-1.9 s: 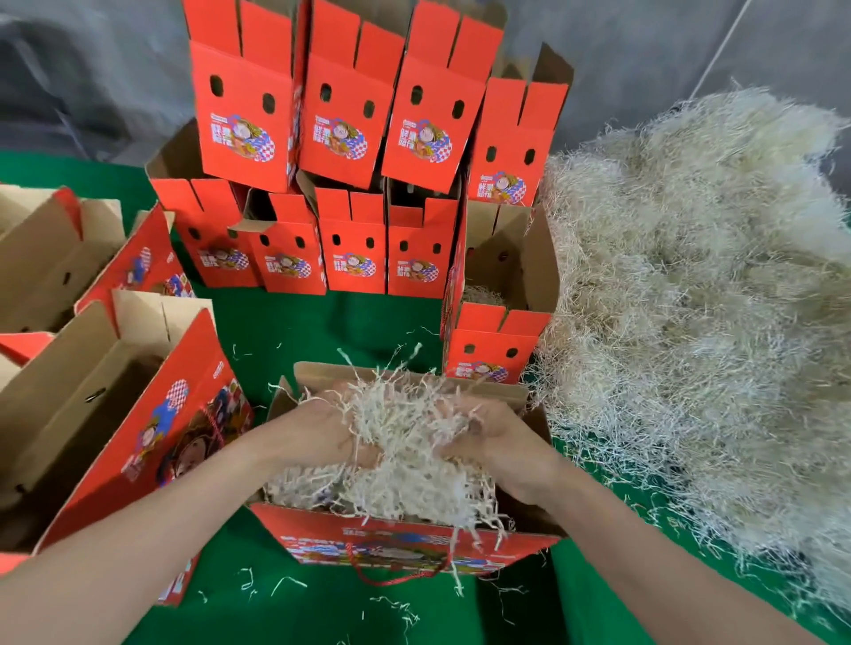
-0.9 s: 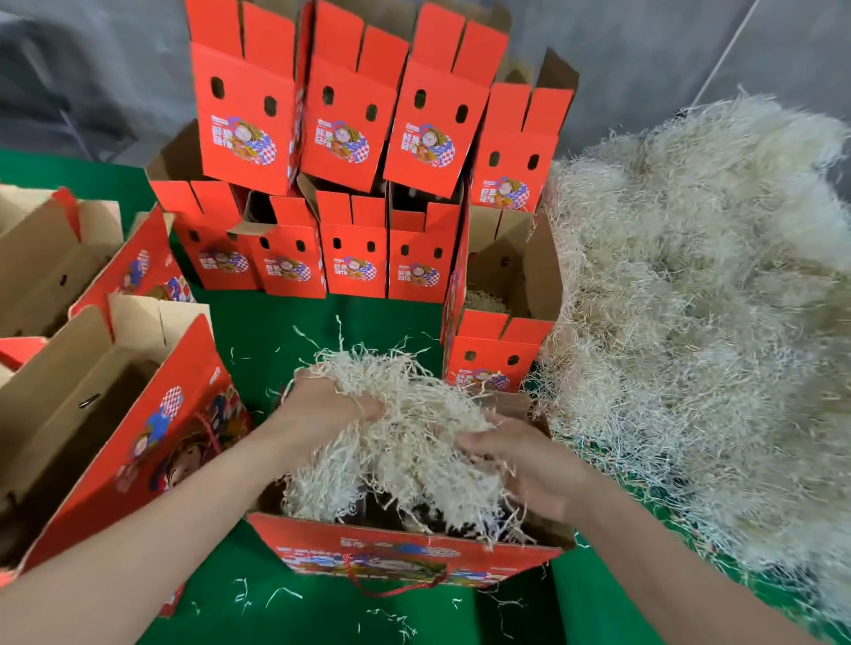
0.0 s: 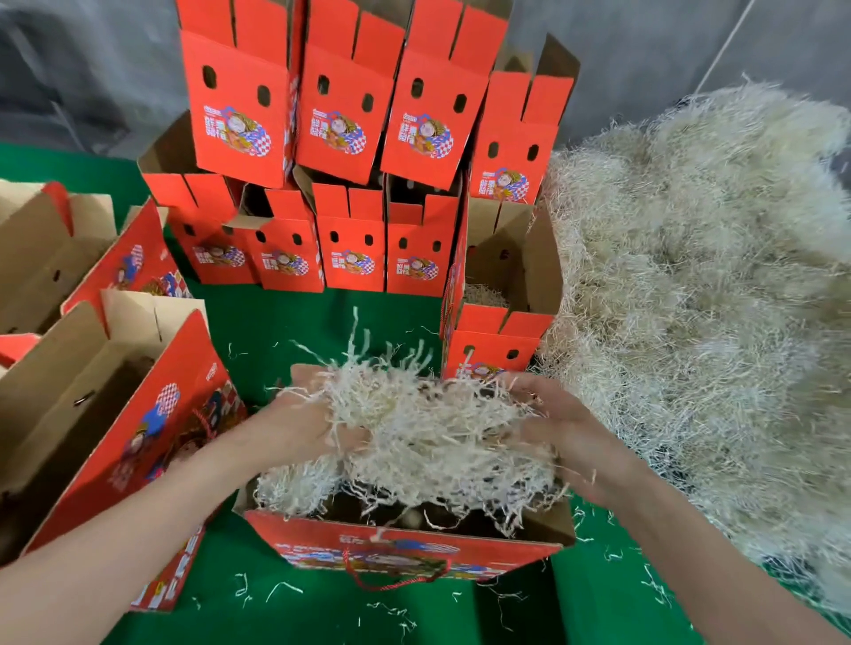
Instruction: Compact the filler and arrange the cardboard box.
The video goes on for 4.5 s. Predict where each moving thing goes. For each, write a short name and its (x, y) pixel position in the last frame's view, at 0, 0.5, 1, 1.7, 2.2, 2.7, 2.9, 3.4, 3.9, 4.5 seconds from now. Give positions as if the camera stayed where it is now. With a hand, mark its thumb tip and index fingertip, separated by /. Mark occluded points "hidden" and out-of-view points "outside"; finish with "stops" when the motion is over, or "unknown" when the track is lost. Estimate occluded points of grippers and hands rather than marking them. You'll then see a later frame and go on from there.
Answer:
clump of shredded paper filler: (415, 446) (432, 453) (422, 461) (405, 455) (411, 450) (403, 447) (404, 449) (416, 453) (405, 445) (420, 459)
left hand: (358, 416)/(334, 438) (381, 411)/(396, 390) (430, 439)/(417, 389) (380, 415)/(374, 371) (368, 383)/(342, 361) (386, 452)/(384, 425) (380, 453)/(375, 418) (325, 416)/(303, 392) (385, 457)/(396, 447) (316, 443)/(326, 405)
right hand: (491, 438)/(486, 377) (482, 455)/(485, 399) (435, 473)/(428, 434) (431, 466)/(436, 442) (440, 438)/(450, 417) (411, 459)/(436, 426) (410, 462)/(450, 417) (486, 455)/(507, 426) (383, 455)/(433, 412) (483, 435)/(522, 399)

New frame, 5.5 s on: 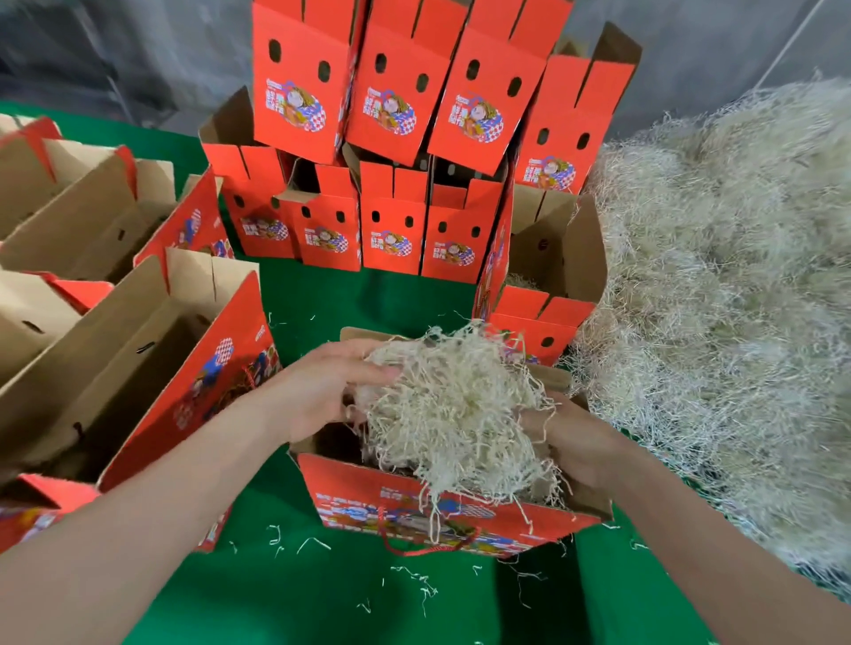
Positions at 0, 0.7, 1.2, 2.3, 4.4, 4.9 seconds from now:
clump of shredded paper filler: (455, 415) (460, 426) (462, 427) (430, 456) (421, 481) (425, 475)
left hand: (409, 375)/(405, 344) (456, 440)/(460, 401) (412, 439)/(444, 408) (389, 454)/(372, 442) (346, 498)/(358, 494) (409, 515)/(467, 487)
right hand: (493, 420)/(497, 401) (484, 422)/(465, 394) (510, 434)/(504, 416) (493, 442)/(494, 454) (493, 516)/(487, 512) (484, 515)/(469, 508)

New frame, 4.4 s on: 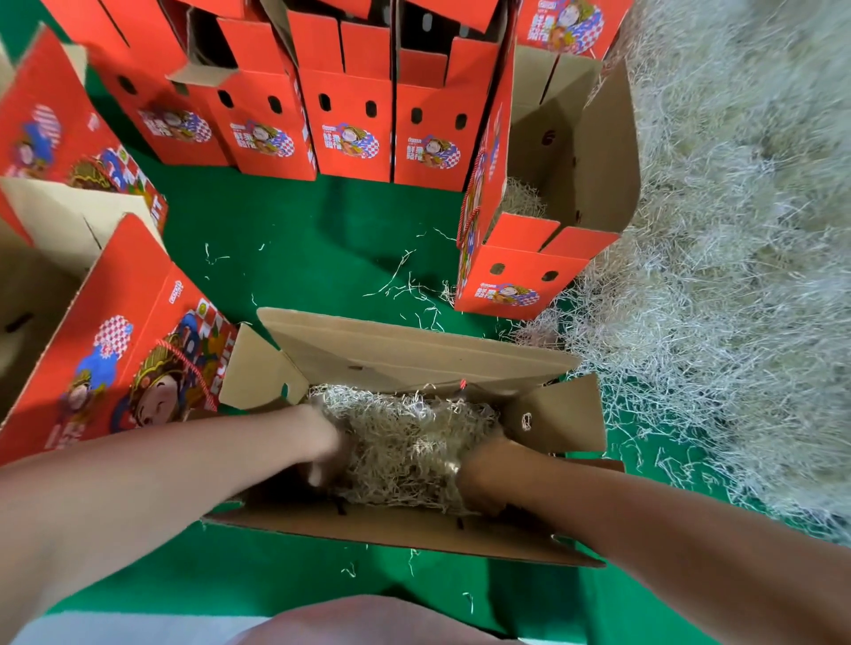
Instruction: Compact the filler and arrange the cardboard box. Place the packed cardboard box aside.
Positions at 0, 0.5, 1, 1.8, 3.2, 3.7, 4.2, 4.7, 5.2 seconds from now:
red printed cardboard box: (410, 446) (410, 446) (410, 446) (410, 446) (410, 446) (416, 434) (347, 340) (380, 274) (434, 206)
clump of shredded paper filler: (402, 450) (405, 444) (410, 451) (400, 454) (392, 419) (426, 184) stops
left hand: (318, 473)/(334, 460) (390, 488)/(454, 450) (350, 457)/(398, 431) (331, 442)/(340, 441) (329, 429)/(308, 432) (341, 380)/(346, 373) (316, 343)/(245, 256) (301, 276)/(330, 226) (381, 195)/(391, 130)
right hand: (483, 486)/(477, 475) (473, 483)/(456, 470) (479, 481)/(469, 470) (460, 435)/(434, 425) (472, 431)/(434, 423) (466, 310)/(473, 317) (381, 348)/(387, 264) (448, 301)/(417, 300) (452, 218)/(449, 215)

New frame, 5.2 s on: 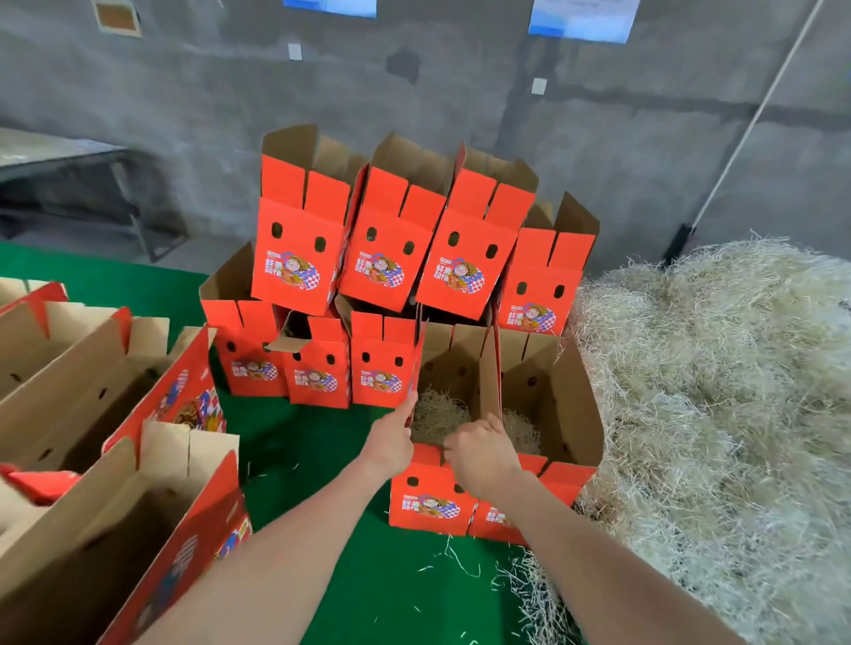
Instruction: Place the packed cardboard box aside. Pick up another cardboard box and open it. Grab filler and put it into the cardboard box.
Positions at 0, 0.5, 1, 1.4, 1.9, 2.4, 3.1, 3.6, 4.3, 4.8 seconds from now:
red printed cardboard box: (445, 439) (444, 417) stops
red printed cardboard box: (126, 545) (126, 545) (154, 614) (264, 644) outside (439, 632) (366, 599) stops
clump of shredded paper filler: hidden hidden hidden hidden hidden hidden hidden (846, 483) (823, 440) (731, 437)
left hand: (406, 433)/(416, 388) (259, 429)/(262, 410) outside (179, 573)/(159, 609) (304, 579)/(296, 595) (479, 562)/(495, 554) (780, 554)/(786, 529) outside/(850, 486) (817, 479)/(746, 390) (698, 423)/(660, 404)
right hand: (459, 452)/(457, 448) (369, 435)/(360, 387) (210, 542)/(202, 558) (309, 552)/(298, 482) (420, 542)/(428, 544) (552, 562)/(537, 564) (739, 542)/(728, 509) outside outside (800, 503)/(796, 456)

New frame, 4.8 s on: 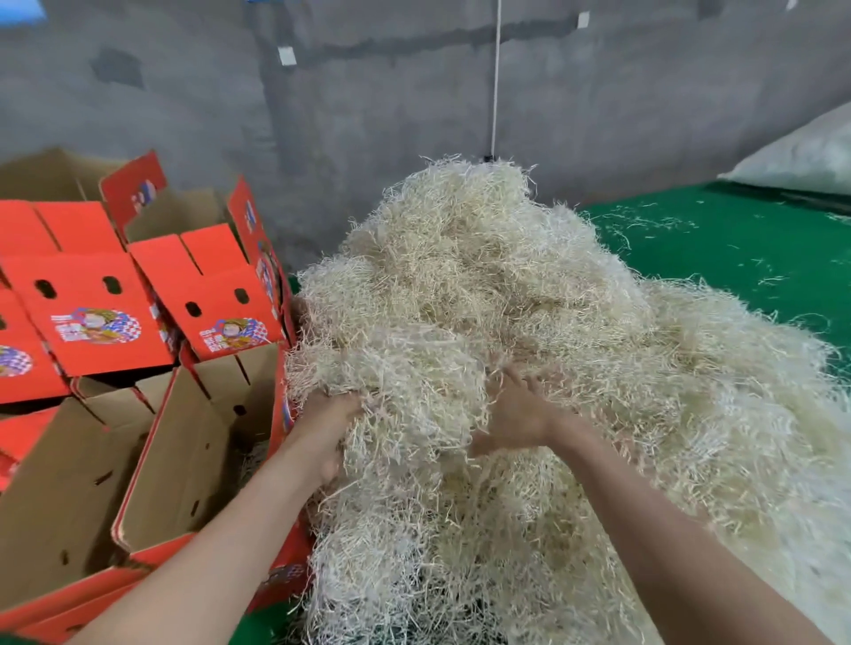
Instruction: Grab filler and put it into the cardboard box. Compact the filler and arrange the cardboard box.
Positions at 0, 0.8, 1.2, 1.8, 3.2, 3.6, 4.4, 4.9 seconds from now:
clump of shredded paper filler: (406, 399) (351, 367) (402, 429) (251, 320) outside outside outside outside
left hand: (364, 402)/(344, 390) (327, 361)/(348, 370) (335, 431)/(345, 420) (182, 378)/(179, 367) outside outside outside outside
right hand: (466, 445)/(476, 387) (393, 511)/(390, 485) (442, 404)/(434, 391) (471, 414)/(464, 386) outside outside outside outside

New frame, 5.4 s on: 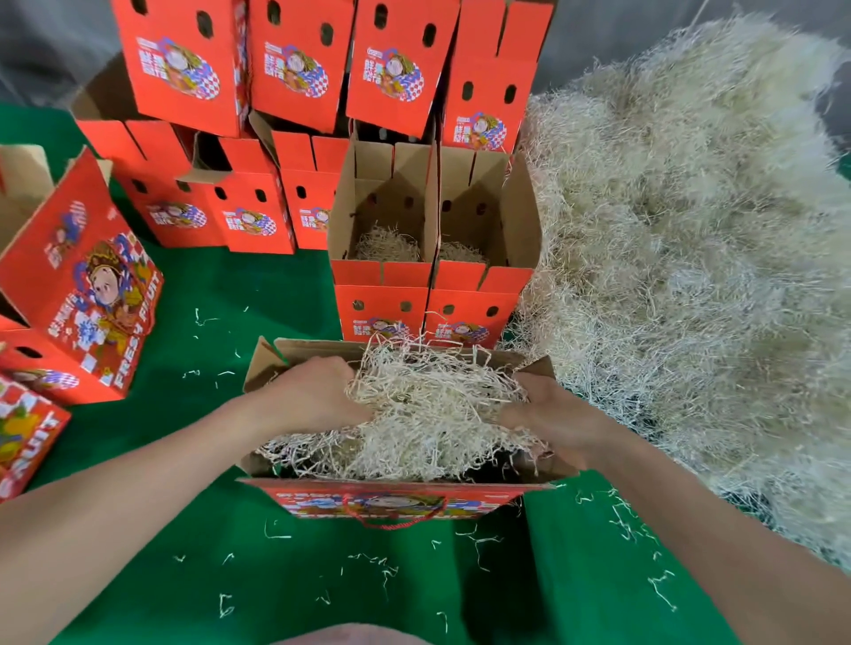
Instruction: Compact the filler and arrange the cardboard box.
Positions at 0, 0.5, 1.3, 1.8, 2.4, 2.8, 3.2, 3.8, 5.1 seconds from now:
clump of shredded paper filler: (415, 415) (411, 414) (437, 416) (420, 419) (423, 419) (421, 413) (429, 418) (437, 413) (418, 421)
left hand: (368, 406)/(341, 399) (397, 391)/(381, 389) (389, 423)/(373, 418) (388, 422)/(372, 381) (369, 416)/(363, 397) (345, 401)/(348, 362) (328, 399)/(353, 367) (400, 425)/(398, 405) (369, 360)/(377, 370)
right hand: (491, 419)/(505, 369) (480, 454)/(449, 393) (458, 436)/(457, 373) (422, 415)/(433, 405) (448, 424)/(463, 389) (461, 424)/(477, 396) (481, 422)/(486, 407) (453, 401)/(449, 392) (443, 433)/(444, 395)

